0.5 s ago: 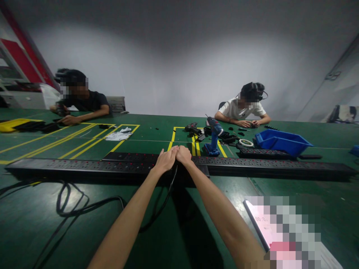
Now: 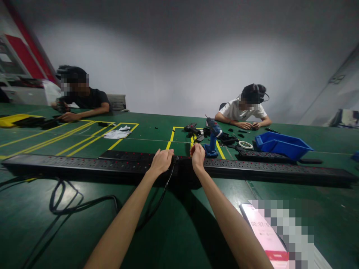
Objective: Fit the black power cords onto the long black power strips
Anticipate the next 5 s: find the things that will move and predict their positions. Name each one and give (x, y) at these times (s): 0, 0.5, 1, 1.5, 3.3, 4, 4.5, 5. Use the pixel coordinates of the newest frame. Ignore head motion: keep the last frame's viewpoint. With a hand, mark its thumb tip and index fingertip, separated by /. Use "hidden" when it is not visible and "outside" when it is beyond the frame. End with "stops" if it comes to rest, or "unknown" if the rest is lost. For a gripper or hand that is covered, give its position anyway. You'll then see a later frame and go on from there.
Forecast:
black power cord with plug: (111, 197) (111, 197) (111, 197) (111, 197) (105, 201) (102, 206) stops
left hand: (173, 150)/(174, 157) (174, 151)/(173, 157) (172, 151)/(172, 156) (173, 154)/(173, 158) (170, 161)/(173, 158) stops

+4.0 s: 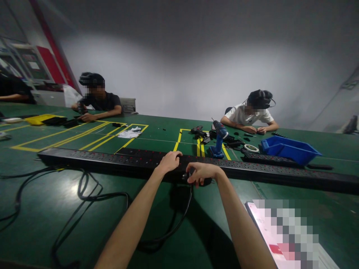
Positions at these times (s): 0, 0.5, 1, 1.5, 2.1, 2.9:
long black power strip: (231, 167) (231, 167) (230, 168) (228, 167) (224, 166) (218, 165)
right hand: (189, 182)/(187, 172) (210, 159)/(210, 160) (224, 157)/(223, 160) (222, 156)/(220, 160) (216, 156)/(215, 159) (181, 170)/(185, 165)

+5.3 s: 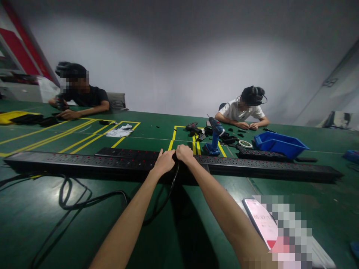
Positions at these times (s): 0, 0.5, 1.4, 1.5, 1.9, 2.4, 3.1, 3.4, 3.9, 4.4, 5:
black power cord with plug: (119, 192) (121, 192) (126, 186) (128, 186) (115, 201) stops
right hand: (179, 147)/(180, 150) (177, 156)/(182, 151) (185, 142)/(187, 136) (185, 142)/(187, 135) (184, 187)/(179, 179) (220, 154)/(219, 158) (212, 153)/(212, 158) (213, 153)/(212, 157) (211, 153)/(211, 157) (189, 166)/(193, 170) (180, 167)/(182, 161)

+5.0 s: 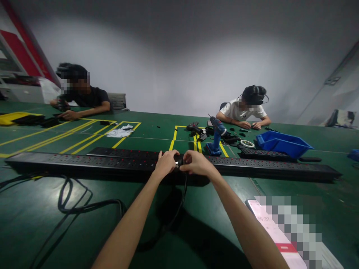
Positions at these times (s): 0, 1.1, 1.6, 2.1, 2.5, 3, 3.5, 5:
black power cord with plug: (117, 201) (121, 193) (121, 194) (120, 194) (119, 194) (118, 195) (119, 195) (118, 199)
right hand: (181, 168)/(183, 161) (179, 151)/(182, 149) unknown

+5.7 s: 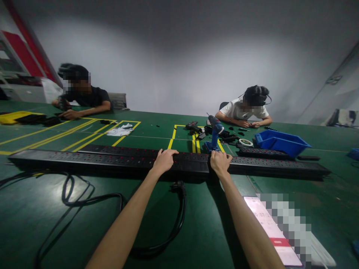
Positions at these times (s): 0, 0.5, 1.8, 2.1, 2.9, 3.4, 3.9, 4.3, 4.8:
black power cord with plug: (117, 195) (117, 195) (122, 187) (121, 187) (121, 189) stops
right hand: (214, 152)/(213, 156) (184, 176)/(190, 179) (179, 150)/(180, 149) (176, 150)/(178, 146) unknown

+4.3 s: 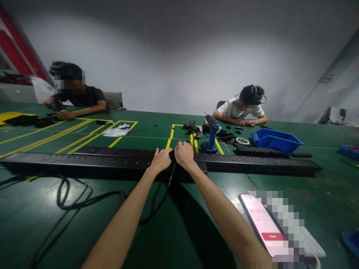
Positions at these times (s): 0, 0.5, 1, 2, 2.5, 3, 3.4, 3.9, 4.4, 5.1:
long black power strip: (204, 159) (204, 159) (204, 159) (204, 159) (204, 159) (203, 158) (201, 157) (199, 157) stops
right hand: (176, 147)/(178, 147) (173, 156)/(176, 151) (176, 152)/(177, 147) (176, 175)/(172, 168) (190, 165)/(188, 165) (216, 150)/(217, 156) (211, 148)/(212, 156) (212, 148)/(212, 155) (208, 147)/(209, 151) (173, 159)/(176, 153)

